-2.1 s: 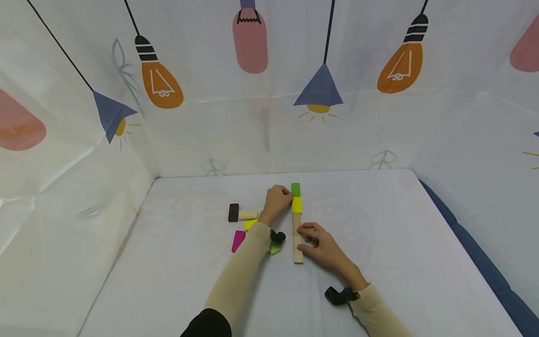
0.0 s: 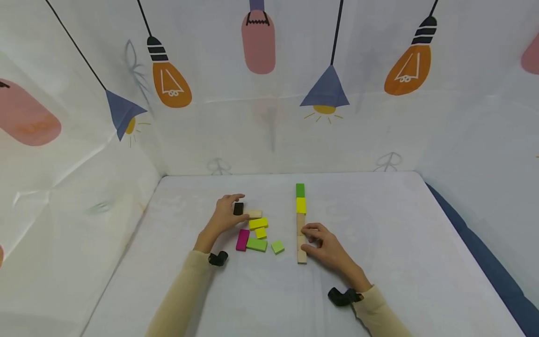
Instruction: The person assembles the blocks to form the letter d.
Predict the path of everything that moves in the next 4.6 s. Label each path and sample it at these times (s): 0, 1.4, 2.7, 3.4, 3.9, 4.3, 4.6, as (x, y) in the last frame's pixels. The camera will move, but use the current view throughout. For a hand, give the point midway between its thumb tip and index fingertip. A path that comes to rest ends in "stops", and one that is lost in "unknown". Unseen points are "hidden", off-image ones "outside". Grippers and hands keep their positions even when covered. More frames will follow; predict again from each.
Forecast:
dark brown block: (238, 209) (235, 208) (262, 204) (272, 203) (280, 208) (286, 214) (286, 214)
left hand: (247, 208) (233, 210) (263, 207) (273, 206) (281, 211) (287, 217) (287, 217)

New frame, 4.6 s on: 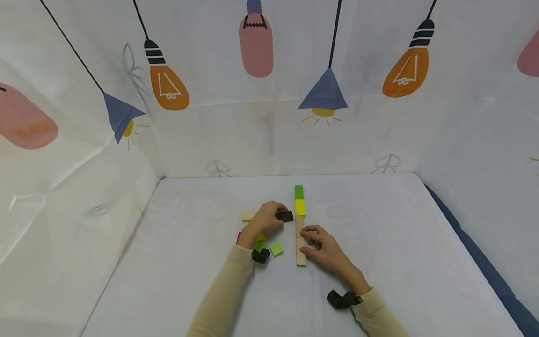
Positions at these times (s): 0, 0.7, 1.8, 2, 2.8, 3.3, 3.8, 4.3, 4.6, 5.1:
small yellow square block: (261, 236) (261, 236) (261, 236) (261, 236) (261, 236) (261, 236) (267, 246) stops
left hand: (286, 219) (287, 219) (279, 207) (273, 208) (256, 224) (259, 229) (264, 239) (267, 236) (268, 229) (268, 227)

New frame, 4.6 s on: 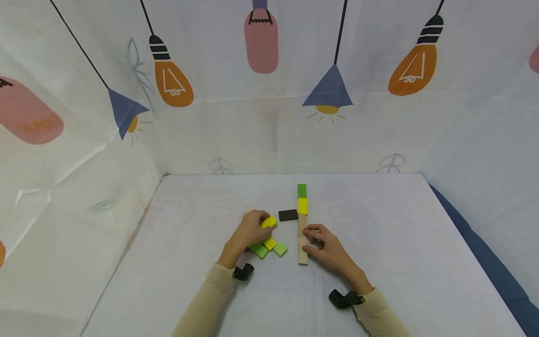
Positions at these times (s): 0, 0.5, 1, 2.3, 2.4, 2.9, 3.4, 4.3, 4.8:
small yellow square block: (269, 243) (269, 243) (269, 243) (269, 243) (269, 243) (269, 243) (272, 240) (281, 259) (280, 267)
small light green square block: (280, 249) (280, 249) (280, 249) (280, 249) (280, 249) (280, 249) (282, 251) (293, 268) (295, 279)
left hand: (271, 226) (271, 224) (271, 225) (271, 222) (271, 222) (271, 229) (279, 243) (293, 267) (293, 275)

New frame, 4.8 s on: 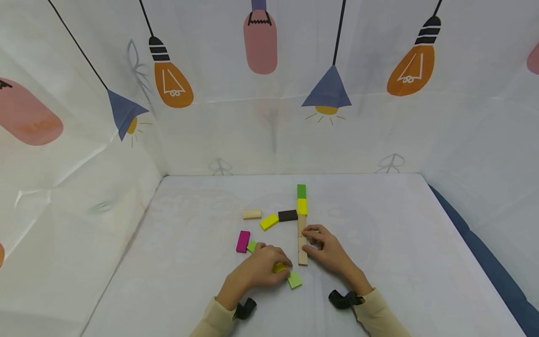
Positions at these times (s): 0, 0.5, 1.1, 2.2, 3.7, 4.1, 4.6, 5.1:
magenta block: (243, 242) (243, 242) (241, 240) (228, 224) hidden hidden hidden hidden
long light green block: (252, 246) (252, 246) (252, 246) (218, 231) (217, 238) stops
small yellow square block: (280, 268) (284, 277) hidden (227, 249) (224, 245) stops
small light green square block: (295, 280) (296, 280) (283, 270) (234, 254) (239, 257) stops
left hand: (292, 275) (300, 287) (286, 276) (238, 255) (253, 215) stops

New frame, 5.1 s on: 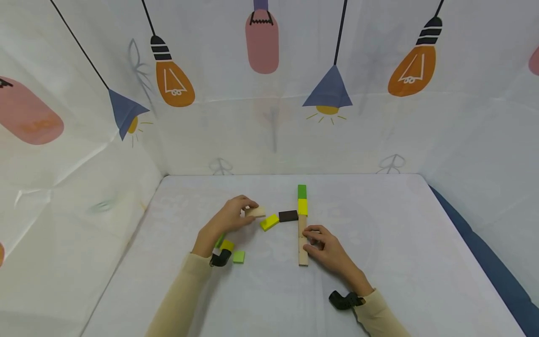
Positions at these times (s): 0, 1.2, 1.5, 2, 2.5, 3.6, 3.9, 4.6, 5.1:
plain wooden block: (255, 213) (254, 232) (255, 233) (256, 233) (256, 231) (256, 227) hidden hidden hidden
left hand: (256, 215) (254, 236) (256, 237) (258, 237) (260, 233) (261, 226) (264, 225) (283, 219) (283, 218)

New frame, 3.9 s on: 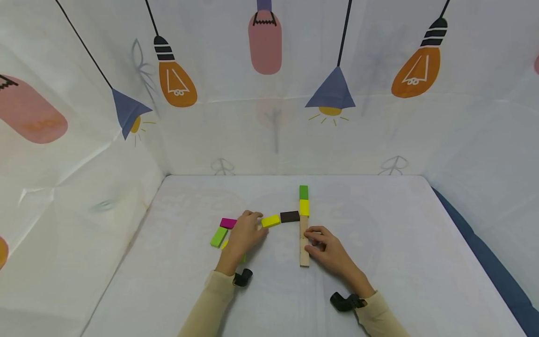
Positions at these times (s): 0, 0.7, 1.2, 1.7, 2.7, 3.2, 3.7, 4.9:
left hand: (265, 225) (285, 220) (284, 218) (274, 219) (255, 232) (246, 225) (234, 225) (235, 223)

